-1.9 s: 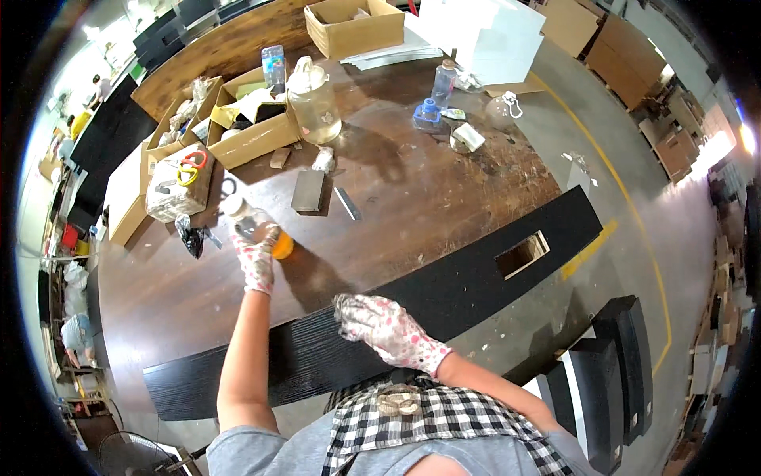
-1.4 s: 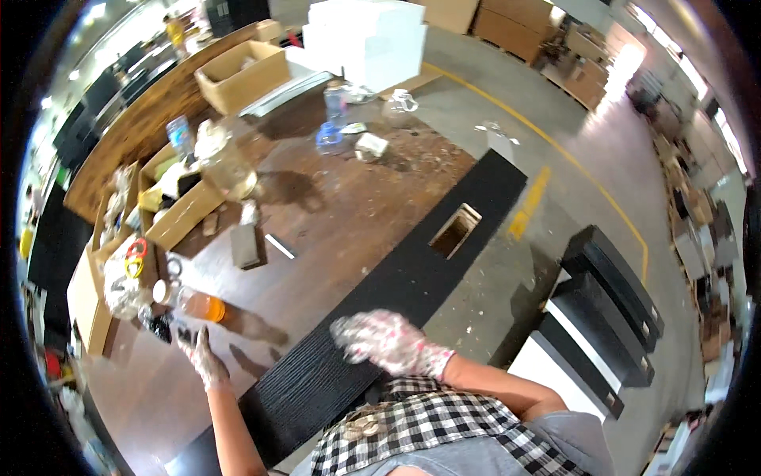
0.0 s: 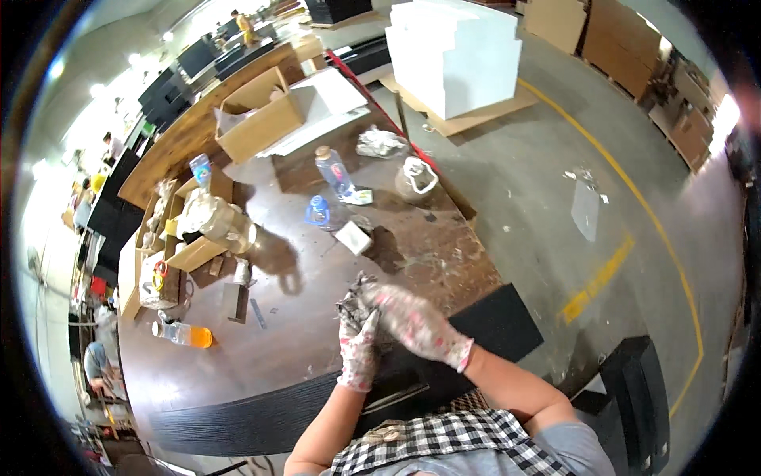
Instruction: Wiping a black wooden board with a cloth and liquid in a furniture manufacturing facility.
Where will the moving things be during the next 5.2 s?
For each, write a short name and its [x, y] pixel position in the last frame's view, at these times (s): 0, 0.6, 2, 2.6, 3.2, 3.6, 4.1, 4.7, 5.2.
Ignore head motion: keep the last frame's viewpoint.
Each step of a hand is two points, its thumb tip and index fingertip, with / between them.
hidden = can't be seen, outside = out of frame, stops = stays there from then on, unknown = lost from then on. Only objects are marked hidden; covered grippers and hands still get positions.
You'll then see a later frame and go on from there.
crumpled gray cloth: [358, 300] [389, 316] [395, 330] [400, 326] [400, 319] [333, 345] [290, 435] outside [236, 469]
white and gray sanding block: [353, 237] [399, 235] [537, 313] [552, 330] [481, 380] [468, 384] [393, 419] [319, 437] [288, 440]
left hand: [377, 317]/[361, 291] [400, 319]/[393, 307] [403, 335]/[400, 322] [407, 329]/[403, 318] [404, 322]/[404, 312] [334, 357]/[329, 333] [297, 440]/[293, 431] outside/[298, 471] [240, 473]/[238, 466]
right hand: [383, 319]/[373, 290] [403, 255]/[402, 224] [531, 329]/[533, 312] [541, 352]/[548, 332] [478, 390]/[489, 373] [456, 399]/[472, 381] [388, 431]/[400, 415] [328, 447]/[333, 435] [291, 447]/[298, 438]

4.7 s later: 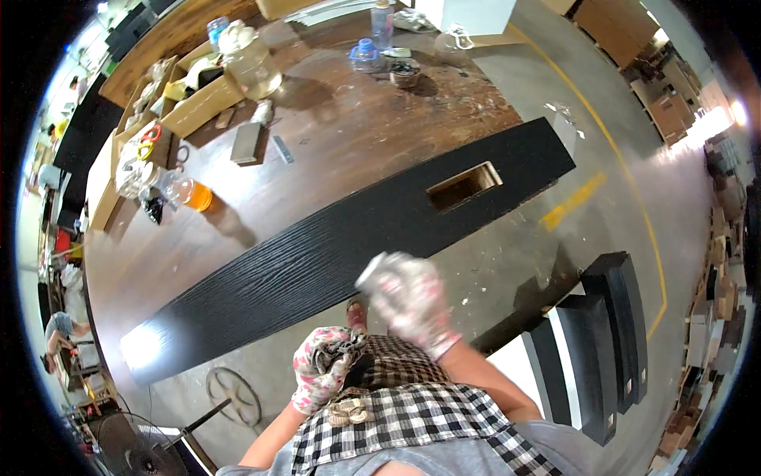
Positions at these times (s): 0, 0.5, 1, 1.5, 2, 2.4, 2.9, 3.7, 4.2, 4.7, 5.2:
crumpled gray cloth: [341, 353] [242, 378] [237, 394] [238, 406] [206, 394] [204, 394] [203, 395] [200, 398] [211, 391] [156, 352] [173, 352]
white and gray sanding block: [377, 275] [327, 296] [261, 332] [261, 339] [195, 368] [164, 381] [153, 383] [210, 370] [334, 321] [182, 289] [142, 375]
left hand: [349, 354]/[346, 341] [248, 383]/[246, 372] [241, 401]/[240, 389] [243, 411]/[242, 400] [210, 400]/[212, 394] [204, 401]/[207, 394] [205, 400]/[203, 387] [201, 405]/[203, 396] [219, 401]/[213, 386] [163, 357]/[158, 348] [183, 367]/[169, 344]
right hand: [383, 293]/[394, 268] [326, 313]/[339, 292] [266, 347]/[270, 332] [256, 350]/[254, 335] [199, 376]/[188, 368] [171, 394]/[161, 385] [163, 396]/[154, 389] [211, 375]/[206, 365] [325, 322]/[343, 309] [194, 300]/[180, 287] [147, 372]/[140, 374]

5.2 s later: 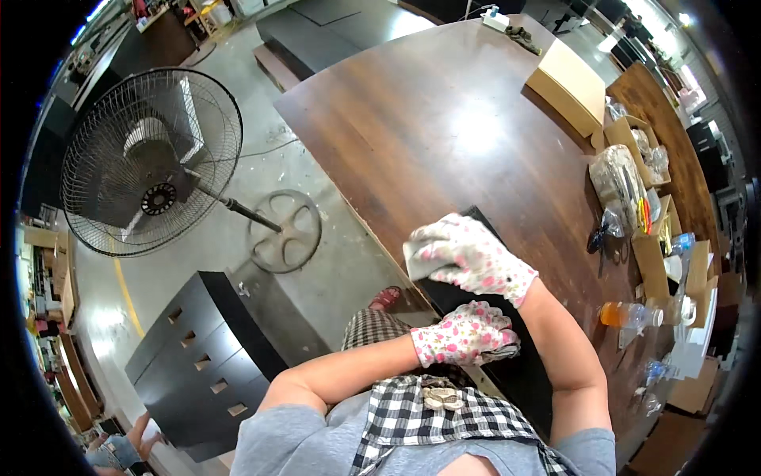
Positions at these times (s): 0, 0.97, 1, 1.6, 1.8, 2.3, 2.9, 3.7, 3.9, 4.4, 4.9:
crumpled gray cloth: [503, 345] [503, 358] [503, 360] [491, 361] [489, 364] [483, 360] [447, 267] [427, 250] [473, 294] [459, 335] [487, 360]
white and gray sanding block: [421, 257] [446, 228] [431, 251] [496, 256] [540, 317] [531, 300] [549, 317] [548, 317] [547, 313] [499, 262] [548, 340]
left hand: [483, 358]/[514, 340] [485, 371]/[512, 349] [485, 369]/[510, 348] [480, 365]/[500, 351] [478, 368]/[495, 357] [474, 364]/[493, 352] [430, 275]/[463, 256] [415, 259]/[439, 242] [462, 309]/[478, 293] [449, 340]/[480, 325] [474, 365]/[504, 354]
right hand: [438, 276]/[424, 255] [459, 250]/[449, 240] [448, 267]/[438, 258] [497, 280]/[501, 254] [534, 337]/[543, 318] [527, 320]/[534, 303] [540, 334]/[554, 323] [539, 336]/[554, 323] [537, 332]/[553, 319] [492, 283]/[500, 269] [539, 358]/[552, 346]

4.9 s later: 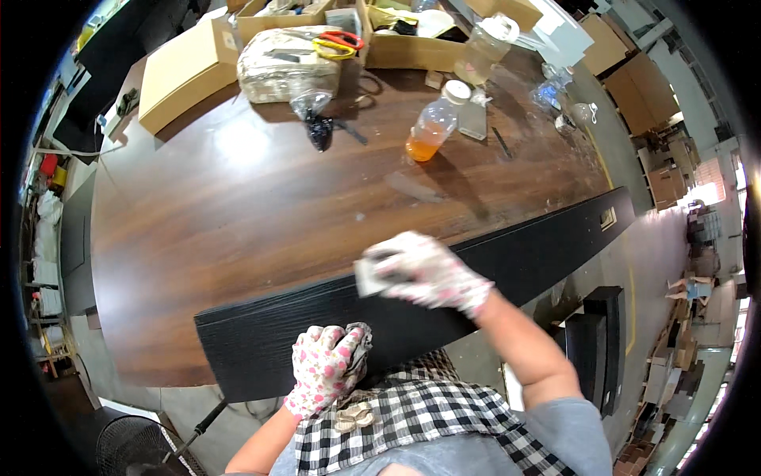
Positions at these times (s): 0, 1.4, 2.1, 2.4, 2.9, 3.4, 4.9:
crumpled gray cloth: [356, 351] [487, 297] [563, 245] [562, 247] [565, 241] [562, 244] [534, 242]
white and gray sanding block: [372, 276] [584, 200] [587, 197] [622, 182] [601, 187] [613, 181] [591, 200]
long black wooden board with cutout: [438, 307] [438, 307] [438, 307] [438, 307] [438, 307] [438, 307] [531, 255]
left hand: [355, 364]/[359, 331] [481, 299]/[488, 276] [561, 247]/[563, 232] [562, 248]/[558, 233] [562, 239]/[565, 229] [559, 245]/[563, 228] [531, 242]/[534, 223]
right hand: [388, 296]/[383, 275] [586, 209]/[586, 200] [592, 205]/[588, 199] [621, 188]/[621, 182] [602, 192]/[602, 192] [615, 181]/[613, 184] [598, 205]/[594, 195]

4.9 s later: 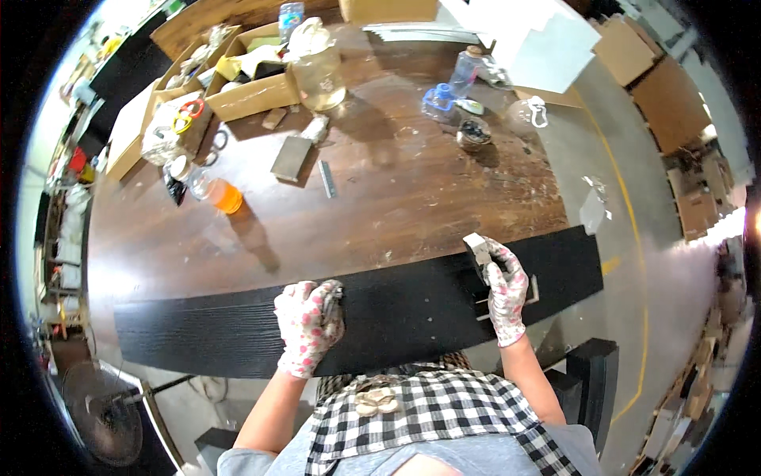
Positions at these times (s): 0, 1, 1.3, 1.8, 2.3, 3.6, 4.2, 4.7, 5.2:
crumpled gray cloth: [331, 309] [322, 362] [307, 267] [160, 316] [163, 321] [113, 324] [131, 321] [151, 327] [136, 321]
white and gray sanding block: [478, 255] [513, 206] [452, 201] [459, 209] [457, 211] [357, 214] [355, 216] [354, 217] [345, 219]
long black wooden board with cutout: [339, 322] [305, 310] [315, 308] [333, 311] stops
left hand: [332, 308]/[333, 287] [314, 369]/[332, 340] [306, 283]/[311, 249] [168, 308]/[166, 298] [171, 320]/[165, 309] [113, 322]/[115, 318] [137, 328]/[133, 314] [154, 336]/[149, 319] [140, 324]/[134, 315]
right hand: [488, 264]/[488, 245] [528, 219]/[521, 193] [459, 195]/[454, 187] [469, 208]/[465, 202] [467, 206]/[463, 201] [358, 208]/[363, 199] [359, 210]/[363, 199] [359, 211]/[362, 201] [351, 213]/[353, 202]

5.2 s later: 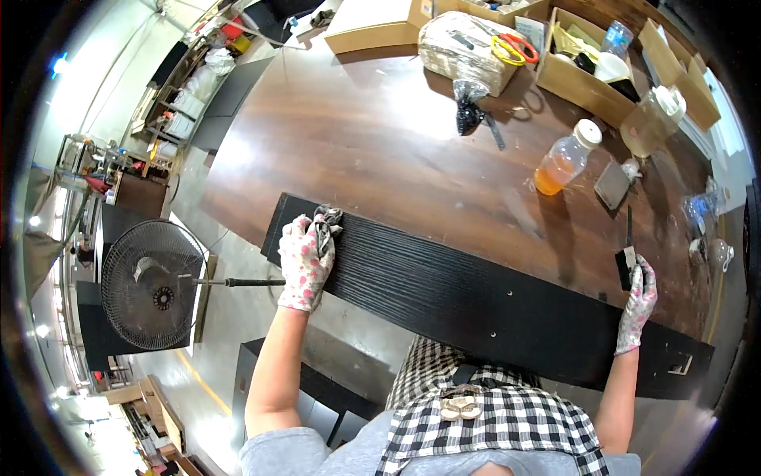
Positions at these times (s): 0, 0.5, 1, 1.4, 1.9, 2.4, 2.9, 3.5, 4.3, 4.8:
crumpled gray cloth: [321, 230] [433, 260] [548, 298] [582, 343] [637, 331] [617, 341] [604, 336] [619, 347] [659, 357] [676, 369]
white and gray sanding block: [625, 268] [633, 265] [663, 384] [671, 342] [672, 346] [675, 343] [675, 345] [673, 342] [714, 344] [713, 348]
left hand: [325, 237]/[322, 222] [436, 281]/[447, 244] [543, 319]/[557, 293] [575, 367]/[597, 337] [631, 354]/[651, 326] [601, 358]/[627, 338] [591, 352]/[616, 337] [605, 365]/[627, 349] [649, 372]/[664, 358] [667, 380]/[684, 367]
right hand: [637, 269]/[637, 258] [646, 274]/[644, 262] [667, 399]/[670, 386] [679, 352]/[680, 340] [680, 356]/[681, 344] [681, 357]/[683, 343] [681, 357]/[683, 345] [678, 352]/[683, 338] [716, 353]/[717, 349] [714, 358]/[716, 351]

